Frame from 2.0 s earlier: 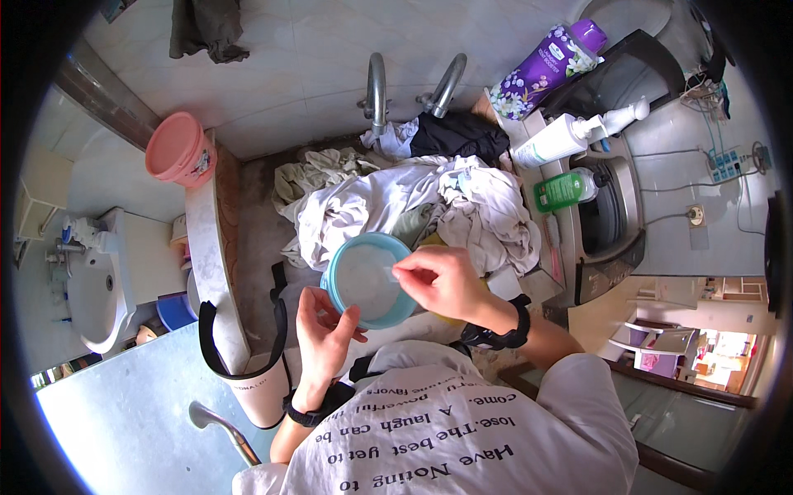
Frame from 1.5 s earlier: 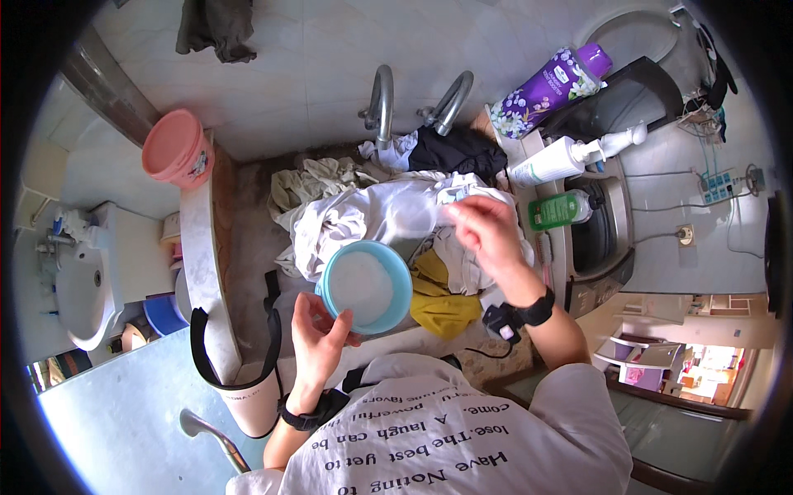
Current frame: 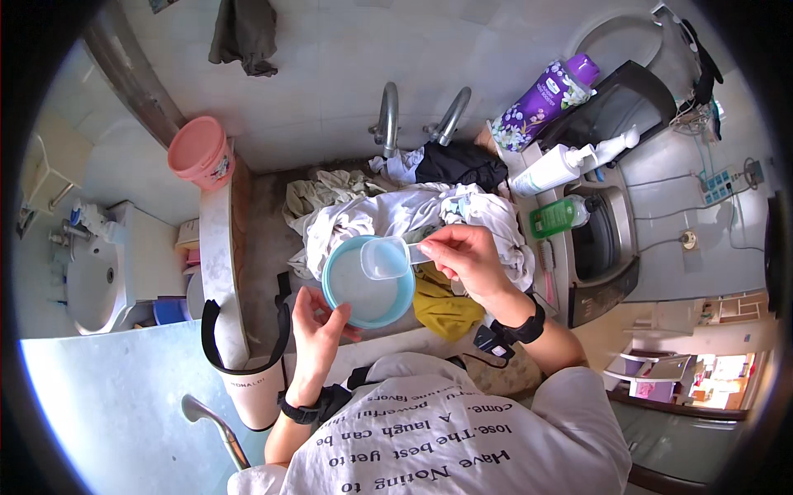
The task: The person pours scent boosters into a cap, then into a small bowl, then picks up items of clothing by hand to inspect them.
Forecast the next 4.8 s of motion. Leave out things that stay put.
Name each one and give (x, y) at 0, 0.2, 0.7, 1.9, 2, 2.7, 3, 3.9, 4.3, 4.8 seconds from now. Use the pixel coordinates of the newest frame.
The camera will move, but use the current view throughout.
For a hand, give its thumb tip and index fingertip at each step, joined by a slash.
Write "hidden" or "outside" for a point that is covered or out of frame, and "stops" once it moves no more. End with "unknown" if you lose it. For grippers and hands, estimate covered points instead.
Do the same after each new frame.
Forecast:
light blue plastic tub: (368, 282) (368, 284) (365, 288) (219, 263) (209, 245) (195, 228) (198, 222) (203, 212) stops
clear plastic scoop: (387, 257) (425, 179) (456, 118) (219, 264) (207, 243) (191, 225) (195, 222) (200, 209) stops
left hand: (345, 302)/(330, 303) (347, 304)/(329, 306) (346, 308)/(328, 309) (180, 286)/(189, 284) (176, 265)/(186, 268) (166, 254)/(174, 256) (178, 250)/(187, 250) (169, 240)/(183, 245) (117, 258)/(125, 242) (90, 309)/(84, 281)
right hand: (424, 249)/(422, 249) (459, 186)/(457, 187) (466, 137)/(467, 133) (405, 282)/(378, 270) (406, 306)/(385, 305) (437, 351)/(427, 356) (425, 346)/(416, 350) (432, 314)/(426, 309) (479, 328)/(494, 300) (491, 322)/(508, 293)

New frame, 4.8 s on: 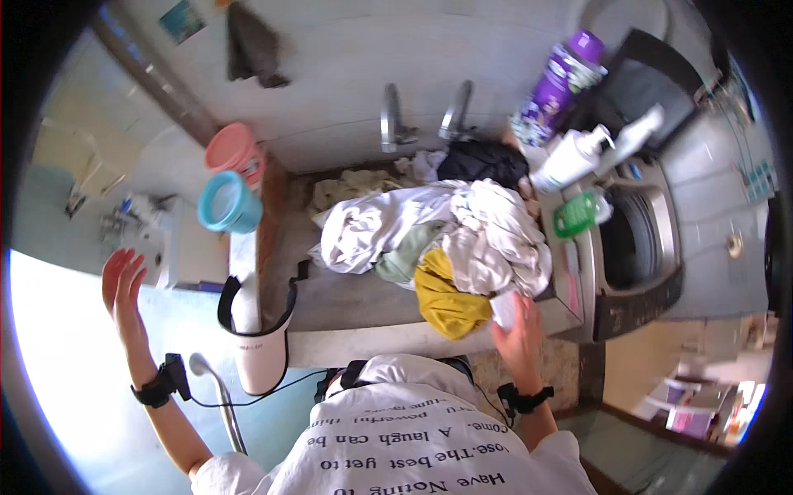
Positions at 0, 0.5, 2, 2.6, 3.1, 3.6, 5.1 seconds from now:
white rectangular soap box: (504, 309) (474, 319) (207, 148) (218, 144) stops
khaki shorts: (349, 189) (349, 189) (349, 189) (349, 189) (346, 215) (376, 273) (343, 245)
left hand: (122, 269)/(122, 249) (163, 359)/(157, 345) (233, 360)/(234, 351) (279, 347)/(282, 334) (277, 332)/(283, 321) (285, 326)/(291, 315) (370, 338)/(368, 318)
right hand: (500, 325)/(518, 294) (502, 323)/(489, 258) (215, 162)/(210, 134) (305, 179)/(309, 143) (363, 231)/(355, 229) (418, 295)/(412, 293) (474, 159)/(473, 139)

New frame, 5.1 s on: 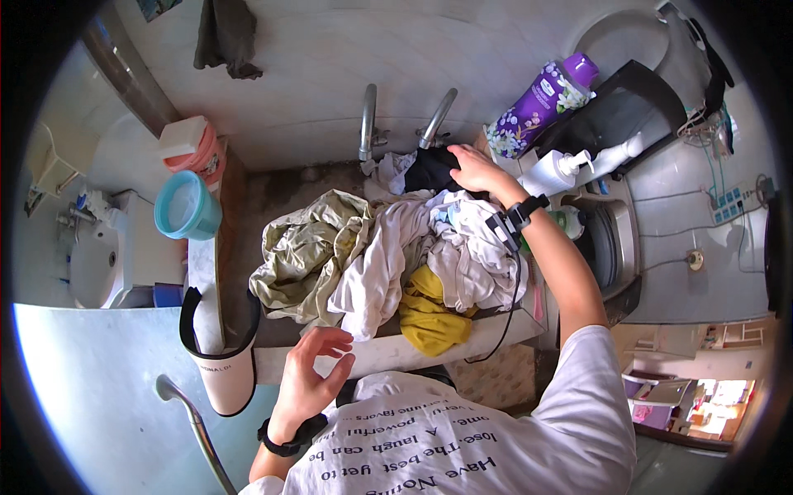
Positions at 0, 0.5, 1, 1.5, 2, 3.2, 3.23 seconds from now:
left hand: (351, 360)/(347, 340) (359, 333)/(356, 316) (360, 315)/(359, 300) stops
right hand: (452, 170)/(452, 148) (446, 151)/(442, 141) (452, 152)/(451, 140) (453, 156)/(454, 147) (439, 155)/(435, 149) (431, 148)/(413, 160) (431, 149)/(412, 162)

